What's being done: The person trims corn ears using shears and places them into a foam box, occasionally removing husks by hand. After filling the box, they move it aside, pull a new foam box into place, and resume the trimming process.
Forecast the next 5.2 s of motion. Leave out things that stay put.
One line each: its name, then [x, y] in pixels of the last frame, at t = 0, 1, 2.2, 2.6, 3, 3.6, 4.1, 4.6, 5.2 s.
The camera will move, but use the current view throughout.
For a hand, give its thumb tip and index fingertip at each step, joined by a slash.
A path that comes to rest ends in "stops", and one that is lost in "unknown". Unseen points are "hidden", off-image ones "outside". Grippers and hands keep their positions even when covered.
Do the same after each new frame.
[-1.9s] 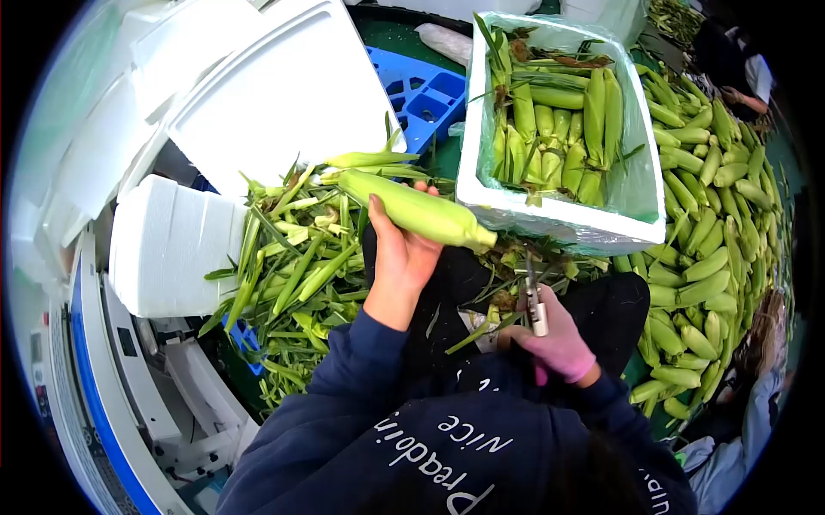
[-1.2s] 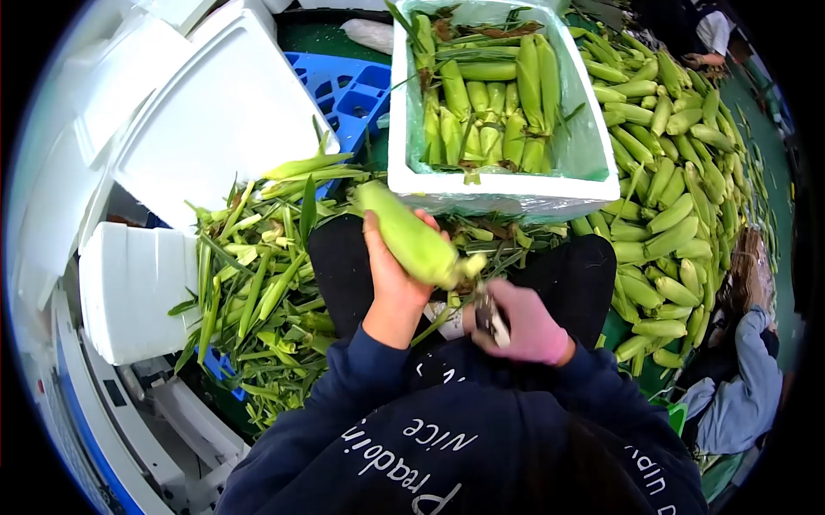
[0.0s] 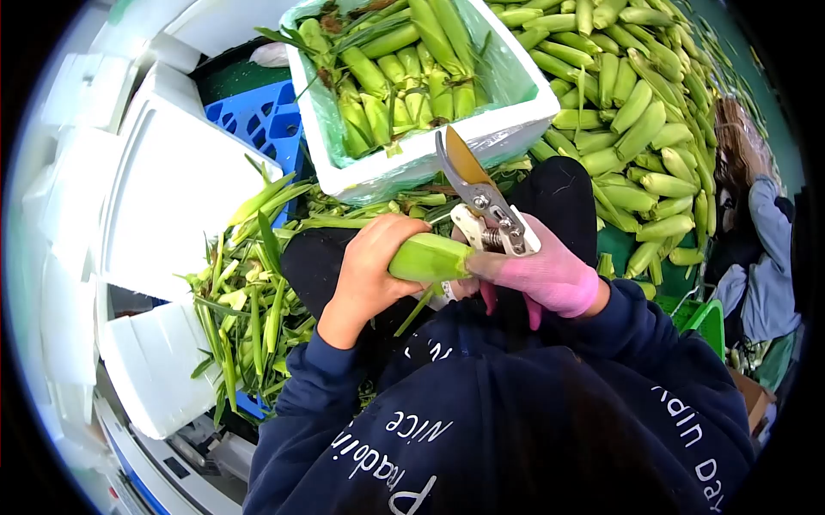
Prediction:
pruning shears with pink handles: [490, 216] [673, 137] [586, 162] [523, 210] [432, 210] [484, 257] [422, 237] [447, 234] [452, 233]
green corn ear: [423, 257] [612, 124] hidden hidden hidden hidden hidden hidden hidden
green corn ear: [454, 28] [454, 28] [501, 133] [431, 208] [275, 234] [209, 276] [344, 217] [340, 232] [357, 235]
left hand: [430, 272]/[425, 225] [437, 94]/[443, 95] [488, 187]/[470, 148] [410, 271]/[396, 216] [259, 267]/[280, 206] [188, 288]/[196, 265] [313, 225]/[338, 202] [317, 230]/[337, 217] [334, 232]/[367, 219]
right hand: [472, 264]/[460, 252] [657, 137]/[647, 123] [572, 192]/[564, 127] [524, 247]/[517, 224] [465, 238]/[401, 240] [478, 294]/[469, 263] [412, 268]/[420, 201] [432, 268]/[423, 236] [445, 267]/[437, 252]

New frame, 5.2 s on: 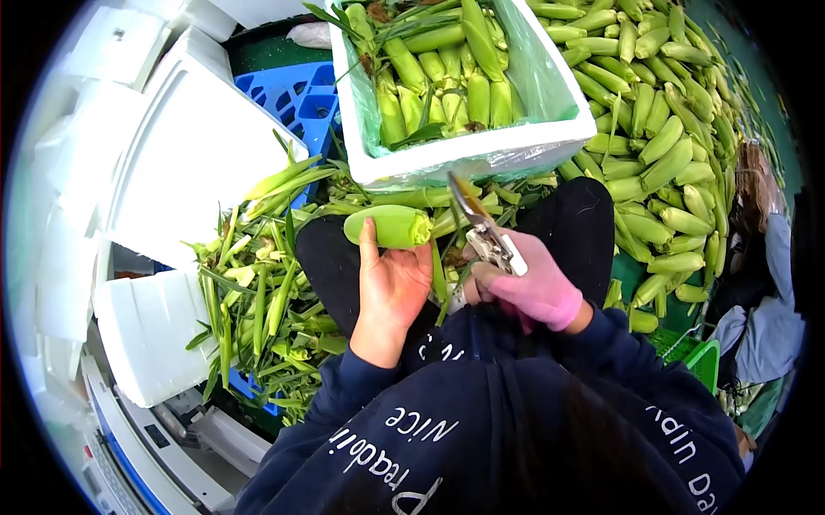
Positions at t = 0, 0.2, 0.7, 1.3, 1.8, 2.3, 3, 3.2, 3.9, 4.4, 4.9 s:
pruning shears with pink handles: [487, 239] [499, 215] [581, 212] [607, 190] [733, 142] [639, 80] [581, 271] [581, 277] [521, 221] [461, 253] [477, 262]
green corn ear: [387, 228] [417, 224] [513, 211] [546, 201] [713, 127] hidden hidden hidden hidden hidden hidden
green corn ear: [361, 31] [361, 31] [361, 31] [361, 31] [361, 31] [361, 31] [358, 13] [351, 30] [412, 148] [392, 263] [403, 283]
left hand: [365, 221]/[400, 213] [388, 221]/[434, 209] [487, 224]/[490, 233] [494, 170]/[510, 195] [484, 202]/[498, 207] [449, 202]/[463, 201] [369, 29]/[367, 6] [356, 17]/[361, 24] [417, 192]/[369, 148] [398, 303]/[381, 243] [379, 334]/[416, 270]
right hand: [477, 273]/[469, 257] [474, 242]/[467, 237] [551, 231]/[551, 204] [584, 207]/[571, 184] [717, 143]/[719, 131] [634, 102]/[612, 103] [575, 296]/[554, 280] [579, 297]/[556, 286] [529, 284]/[491, 220] [460, 295]/[460, 255] [477, 299]/[473, 283]

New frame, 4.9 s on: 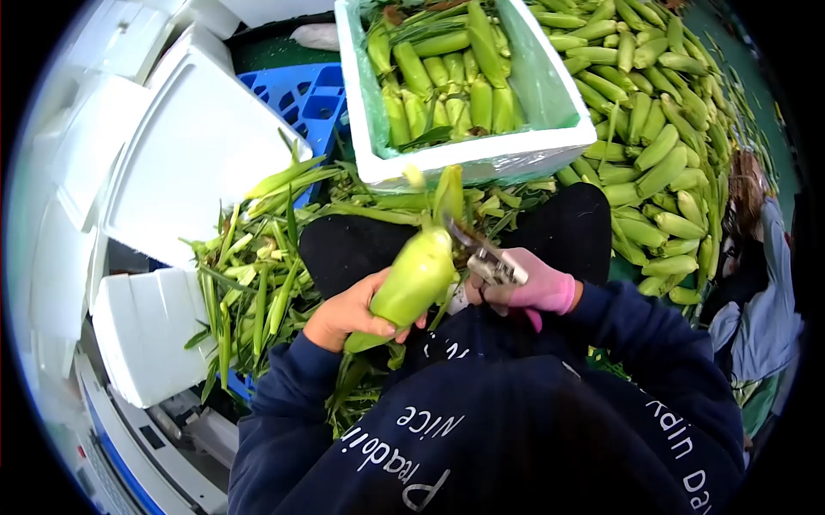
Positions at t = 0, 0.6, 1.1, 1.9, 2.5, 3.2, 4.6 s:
pruning shears with pink handles: [487, 260] [445, 258] [449, 253] [506, 225] [597, 205] [740, 197] [522, 231]
green corn ear: [412, 281] [343, 213] [347, 237] [437, 237] [541, 201] hidden hidden
green corn ear: [485, 45] [485, 45] [485, 45] [485, 45] [485, 45] [485, 45] [439, 238]
left hand: [395, 329]/[426, 268] [340, 206]/[330, 189] [327, 239]/[351, 214] [405, 232]/[432, 218] [517, 209]/[509, 214] [480, 67]/[478, 67] [439, 262]/[438, 214]
right hand: [487, 295]/[482, 280] [438, 297]/[425, 263] [437, 291]/[432, 271] [484, 241]/[477, 238] [572, 229]/[557, 212] [724, 186]/[723, 177] [524, 250]/[519, 225]

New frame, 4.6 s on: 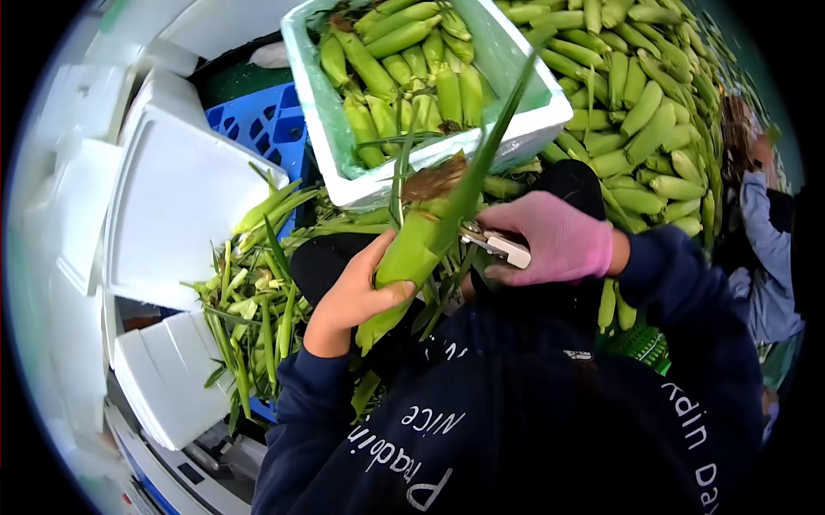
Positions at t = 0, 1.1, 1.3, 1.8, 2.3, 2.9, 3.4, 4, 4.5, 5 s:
pruning shears with pink handles: [492, 243] [431, 259] [430, 335] [472, 254] [485, 252] [503, 228] [522, 209] [752, 138] [644, 214] [571, 252]
green corn ear: [412, 257] [348, 244] [344, 284] [275, 344] [381, 285] [462, 266] [461, 239] [734, 125] hidden hidden
green corn ear: [449, 97] [449, 97] [449, 97] [449, 97] [449, 97] [449, 97] [449, 97] [449, 97] [459, 95] [436, 54]
left hand: [413, 287]/[407, 234] [286, 279]/[308, 238] [304, 242]/[352, 240] [238, 336]/[269, 310] [396, 316]/[366, 261] [282, 263]/[285, 269] [438, 227]/[438, 241] [499, 223]/[486, 198] [483, 81]/[456, 61] [447, 35]/[426, 27]
right hand: [496, 265]/[490, 237] [420, 285]/[425, 245] [447, 369]/[419, 345] [456, 288]/[445, 249] [457, 295]/[446, 274] [480, 255]/[471, 236] [497, 235]/[484, 216] [750, 149]/[741, 135] [646, 211]/[631, 203] [587, 263]/[551, 251]

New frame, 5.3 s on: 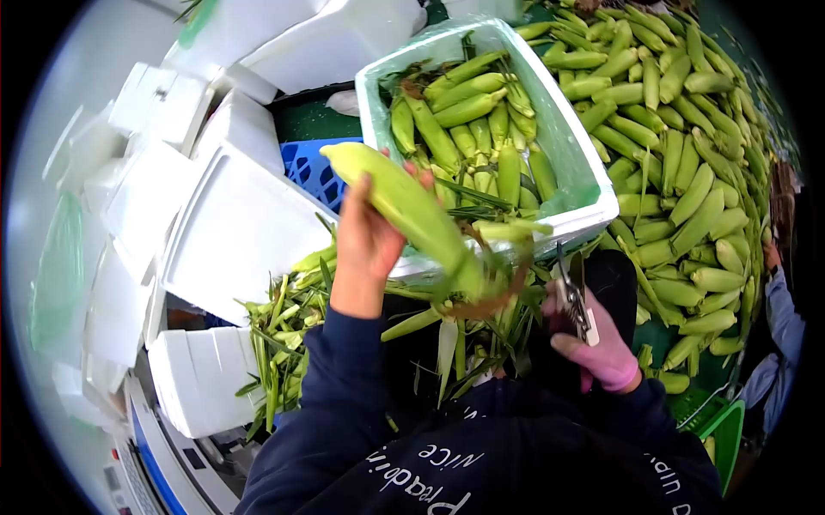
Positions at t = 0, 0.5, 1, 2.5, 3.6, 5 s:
pruning shears with pink handles: [576, 306] [521, 334] [501, 349] [489, 354] [568, 331] [650, 276]
green corn ear: [406, 212] [468, 323] [457, 383] [445, 351] [511, 343] hidden
green corn ear: [432, 133] [432, 133] [432, 133] [432, 133] [432, 133] [452, 138]
left hand: [366, 172]/[395, 158] [471, 365]/[465, 301] [456, 412]/[475, 372] [437, 346]/[452, 327] [512, 360]/[485, 315] [443, 116]/[459, 126]
right hand: [559, 346]/[554, 289] [524, 359]/[520, 313] [489, 368]/[488, 350] [494, 381]/[482, 330] [533, 353]/[533, 334] [626, 285]/[641, 258]

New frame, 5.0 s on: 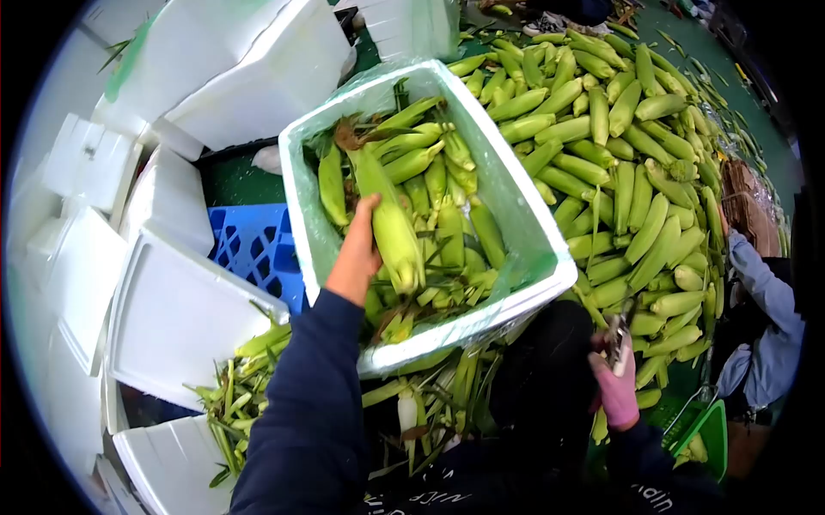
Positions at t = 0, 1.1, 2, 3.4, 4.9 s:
pruning shears with pink handles: [616, 345] [488, 455] [480, 457] [614, 355] [387, 503]
green corn ear: [389, 221] [414, 458] [410, 434] hidden hidden
green corn ear: hidden hidden hidden [370, 261] [301, 491]
left hand: [377, 195]/[395, 201] [435, 481]/[414, 442] [352, 433]/[391, 396] [386, 235]/[365, 225] [267, 490]/[293, 435]
right hand: [591, 359]/[605, 326] [483, 479]/[486, 458] [460, 486]/[459, 447] [616, 356]/[605, 344] outside/[377, 501]

